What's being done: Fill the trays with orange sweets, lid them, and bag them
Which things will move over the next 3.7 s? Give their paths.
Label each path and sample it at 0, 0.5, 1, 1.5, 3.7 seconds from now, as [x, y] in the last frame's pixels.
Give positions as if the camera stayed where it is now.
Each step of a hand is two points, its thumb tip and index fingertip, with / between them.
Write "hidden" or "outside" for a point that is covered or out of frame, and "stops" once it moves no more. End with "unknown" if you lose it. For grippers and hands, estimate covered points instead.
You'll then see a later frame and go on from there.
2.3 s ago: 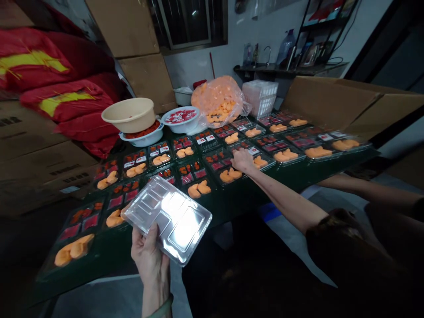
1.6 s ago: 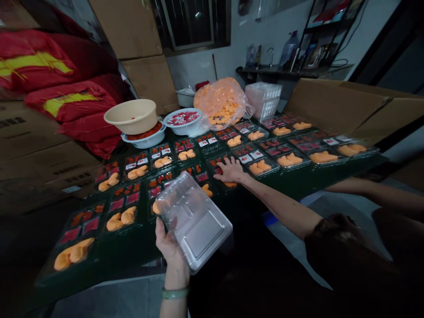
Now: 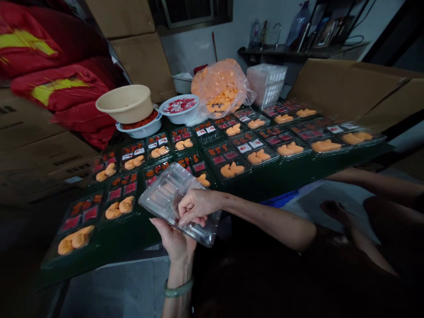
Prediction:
stack of clear plastic lids: [180, 203] [173, 206] [157, 211] [125, 227] [164, 204]
left hand: [151, 221]/[184, 202] [140, 231]/[165, 217] unknown
right hand: [177, 227]/[188, 221] [160, 248]/[162, 243] [164, 240]/[146, 236] [205, 165]/[204, 155] [169, 174]/[173, 177]

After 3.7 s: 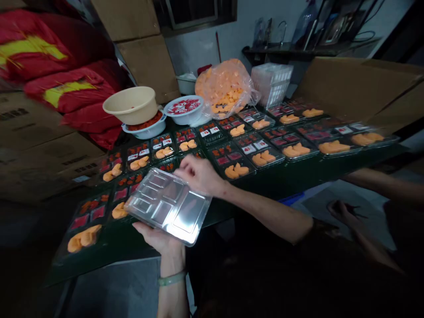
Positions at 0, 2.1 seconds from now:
stack of clear plastic lids: [170, 206] [147, 239]
left hand: [133, 221]/[154, 197] [126, 247]/[142, 250]
right hand: [175, 176]/[179, 179] outside/[109, 280]

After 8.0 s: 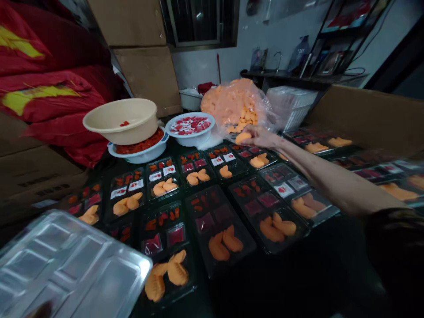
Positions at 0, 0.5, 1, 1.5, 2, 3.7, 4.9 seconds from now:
stack of clear plastic lids: hidden hidden [143, 277] outside outside [84, 301] [141, 288]
orange sweet: [243, 138] [241, 148] [239, 158] [237, 168] stops

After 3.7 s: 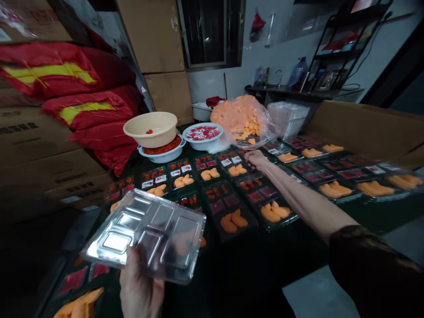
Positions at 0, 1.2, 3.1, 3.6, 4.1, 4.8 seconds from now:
stack of clear plastic lids: [147, 235] [174, 244] hidden hidden [201, 245] [137, 242]
left hand: [132, 242]/[142, 234] [129, 252]/[151, 238] unknown
right hand: [243, 155]/[243, 157] [222, 166]/[224, 159] unknown

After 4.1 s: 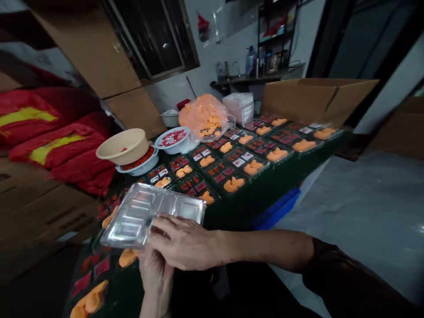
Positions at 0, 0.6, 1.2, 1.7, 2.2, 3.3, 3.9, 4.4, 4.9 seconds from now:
stack of clear plastic lids: [154, 217] [123, 239] [133, 239] [143, 225] [147, 238] [122, 247] [82, 283] outside [110, 291]
clear plastic lid: hidden hidden hidden hidden hidden hidden [198, 199] [172, 215] [172, 215]
right hand: [160, 255]/[151, 246] [186, 160]/[187, 157] [174, 175]/[175, 168] [136, 234]/[148, 224] [144, 258]/[153, 251] [138, 257]/[130, 254] [202, 188]/[206, 188] [170, 207]/[173, 194] [163, 223]/[162, 211]

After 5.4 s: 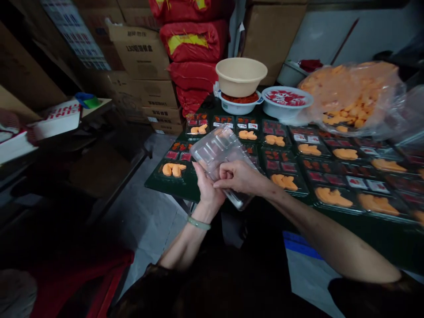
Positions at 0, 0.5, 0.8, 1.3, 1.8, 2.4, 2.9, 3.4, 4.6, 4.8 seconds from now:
stack of clear plastic lids: [225, 165] [225, 169] [225, 167] [221, 160] [232, 154] [244, 161] [238, 157] [234, 149] [203, 158] [204, 163]
left hand: [194, 163]/[217, 152] [196, 163]/[224, 158] [195, 162]/[224, 158] [199, 161]/[218, 152] [197, 158]/[217, 149] [212, 154]/[239, 152] [213, 155]/[231, 154] [228, 153]/[224, 154] [188, 148]/[186, 145] [190, 145]/[198, 145]
right hand: [213, 188]/[225, 184] [214, 185]/[225, 184] [217, 183]/[226, 183] [220, 184]/[218, 184] [219, 174]/[219, 173] [239, 172]/[241, 175] [235, 173]/[234, 176] [216, 175]/[211, 160] [240, 128]/[243, 123] [240, 125]/[244, 121]

